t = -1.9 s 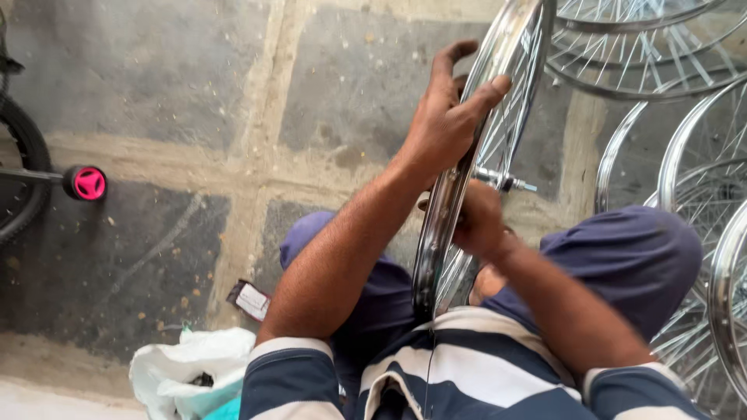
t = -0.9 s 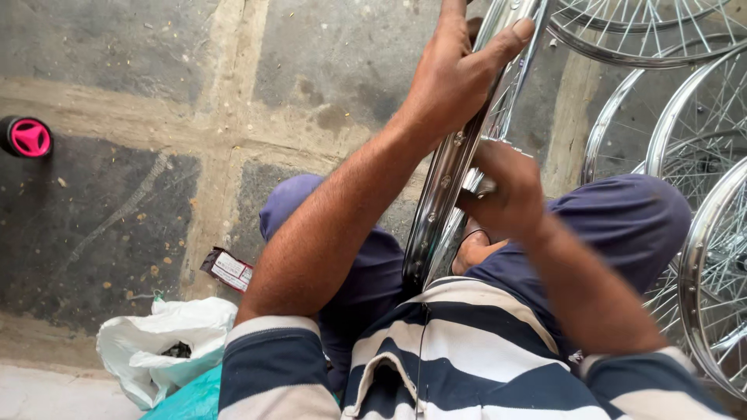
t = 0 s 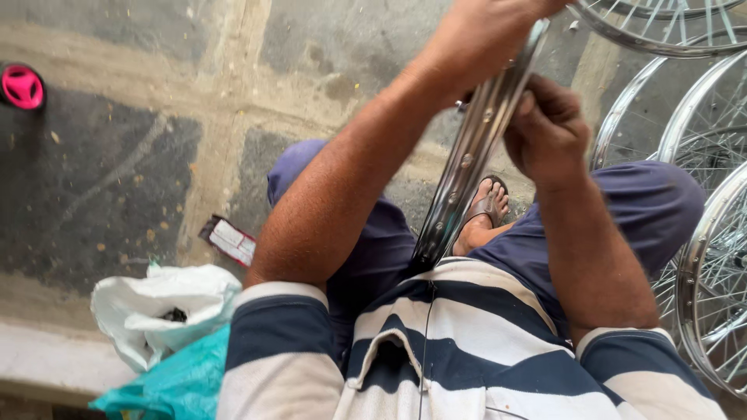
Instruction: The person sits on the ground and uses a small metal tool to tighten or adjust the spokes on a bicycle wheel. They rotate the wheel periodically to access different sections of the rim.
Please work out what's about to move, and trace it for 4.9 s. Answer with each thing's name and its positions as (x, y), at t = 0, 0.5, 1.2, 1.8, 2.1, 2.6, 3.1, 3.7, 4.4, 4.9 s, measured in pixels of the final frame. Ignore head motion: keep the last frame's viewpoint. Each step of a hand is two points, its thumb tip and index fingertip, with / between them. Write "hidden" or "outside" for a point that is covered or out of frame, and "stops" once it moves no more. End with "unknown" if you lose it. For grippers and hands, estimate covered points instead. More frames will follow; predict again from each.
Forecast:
chrome spoked bicycle wheel: (484, 131) (489, 96) (492, 106) (496, 115) (497, 106) (519, 98) (499, 110) (488, 119) (496, 122) (475, 118)
small metal spoke wrench: (498, 130) (492, 126) (466, 146) (473, 163) (465, 155) (456, 154) hidden hidden hidden hidden
left hand: (562, 2)/(566, 2) (548, 3)/outside (517, 36)/outside (527, 47)/outside (526, 43)/outside (527, 41)/outside (546, 51)/outside (557, 43)/outside (560, 60)/outside outside/(541, 1)
right hand: (534, 122)/(512, 94) (485, 150)/(477, 127) (437, 173)/(426, 145) (443, 159)/(457, 130) (459, 178)/(460, 148) (434, 176)/(437, 158) (469, 189)/(457, 157) (474, 189)/(448, 168) (463, 190)/(450, 160) (459, 183)/(455, 157)

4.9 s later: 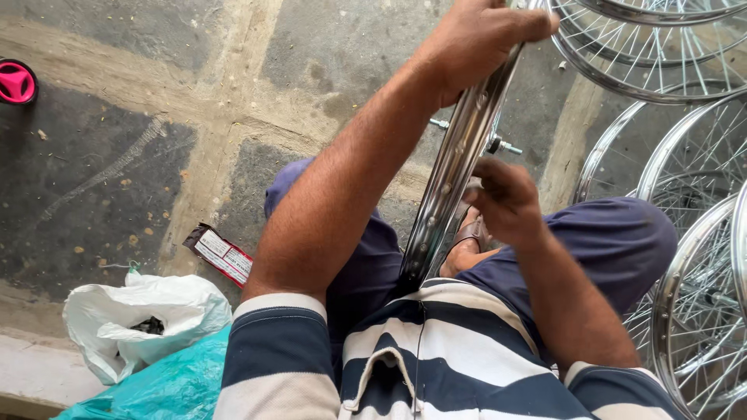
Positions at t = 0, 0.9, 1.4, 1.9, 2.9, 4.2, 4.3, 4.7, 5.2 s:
chrome spoked bicycle wheel: (473, 138) (494, 117) (495, 130) (473, 128) (477, 135) (484, 137) (488, 130) (502, 120) (492, 134)
small metal spoke wrench: hidden (474, 175) (476, 183) (478, 191) hidden hidden (483, 178) (479, 173) hidden
left hand: (550, 27)/(541, 31) (549, 34)/outside (543, 42)/outside (555, 36)/outside (558, 48)/outside (564, 51)/outside (562, 52)/outside (563, 40)/outside (570, 58)/outside
right hand: (455, 201)/(452, 176) (445, 180)/(472, 176) (438, 173)/(439, 145) (457, 201)/(468, 174) (459, 208)/(443, 177) (434, 173)/(447, 156) (454, 202)/(450, 165) (452, 169)/(471, 172) (463, 198)/(450, 166)

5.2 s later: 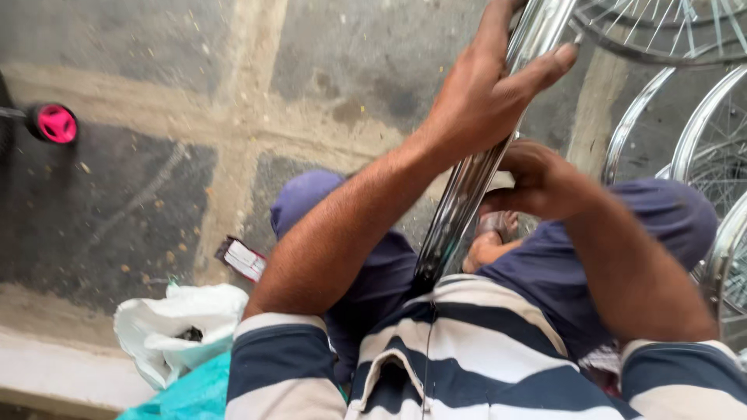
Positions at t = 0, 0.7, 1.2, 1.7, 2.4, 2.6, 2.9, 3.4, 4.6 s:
chrome spoked bicycle wheel: (490, 142) (487, 137) (489, 127) (475, 125) (488, 132) (495, 138) (490, 145) (480, 140) (488, 103)
small metal spoke wrench: hidden hidden hidden (475, 170) (462, 183) (459, 187) (455, 192) hidden (523, 135)
left hand: (557, 63)/outside (518, 67)/(496, 16) (521, 36)/outside outside (522, 23)/outside (538, 53)/outside (530, 56)/outside (490, 60)/outside (460, 125)/(480, 127)
right hand: (470, 206)/(454, 176) (453, 218)/(432, 183) (442, 194)/(428, 184) (460, 185)/(458, 164) (462, 203)/(453, 172) (447, 192)/(449, 158) (426, 199)/(421, 179) (422, 177)/(439, 157) (500, 154)/(509, 119)

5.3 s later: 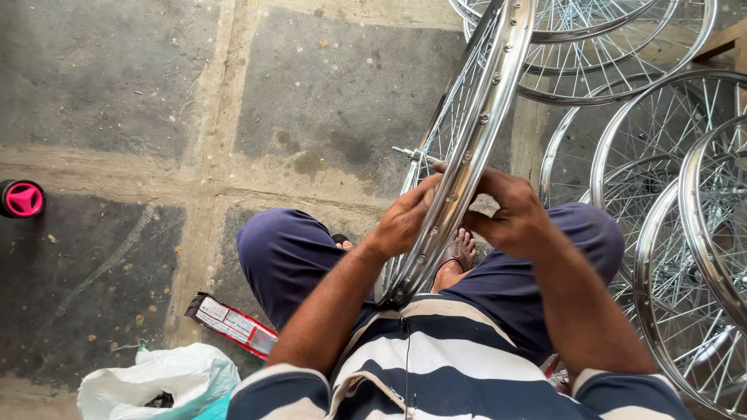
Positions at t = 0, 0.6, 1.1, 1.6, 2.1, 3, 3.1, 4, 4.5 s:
chrome spoked bicycle wheel: (461, 152) (458, 154) (460, 154) (465, 155) (463, 165) (478, 167) (477, 169) (483, 167) (488, 166)
small metal spoke wrench: (481, 204) (474, 211) (477, 208) (484, 214) (486, 219) (491, 229) (489, 227) (496, 221) (555, 193)
left hand: (429, 187)/(453, 175) (426, 190)/(446, 198) (437, 203)/(451, 199) (437, 190)/(455, 186) (439, 199)/(462, 203) (449, 205)/(476, 194) (452, 206)/(478, 198) (436, 188)/(470, 203) (489, 252)/(481, 169)
right hand: (455, 215)/(451, 172) (448, 218)/(448, 186) (446, 198)/(464, 186) (454, 211)/(456, 185) (462, 229)/(463, 193) (461, 235)/(463, 190) (460, 236)/(453, 198) (461, 226)/(460, 197) (530, 197)/(560, 165)

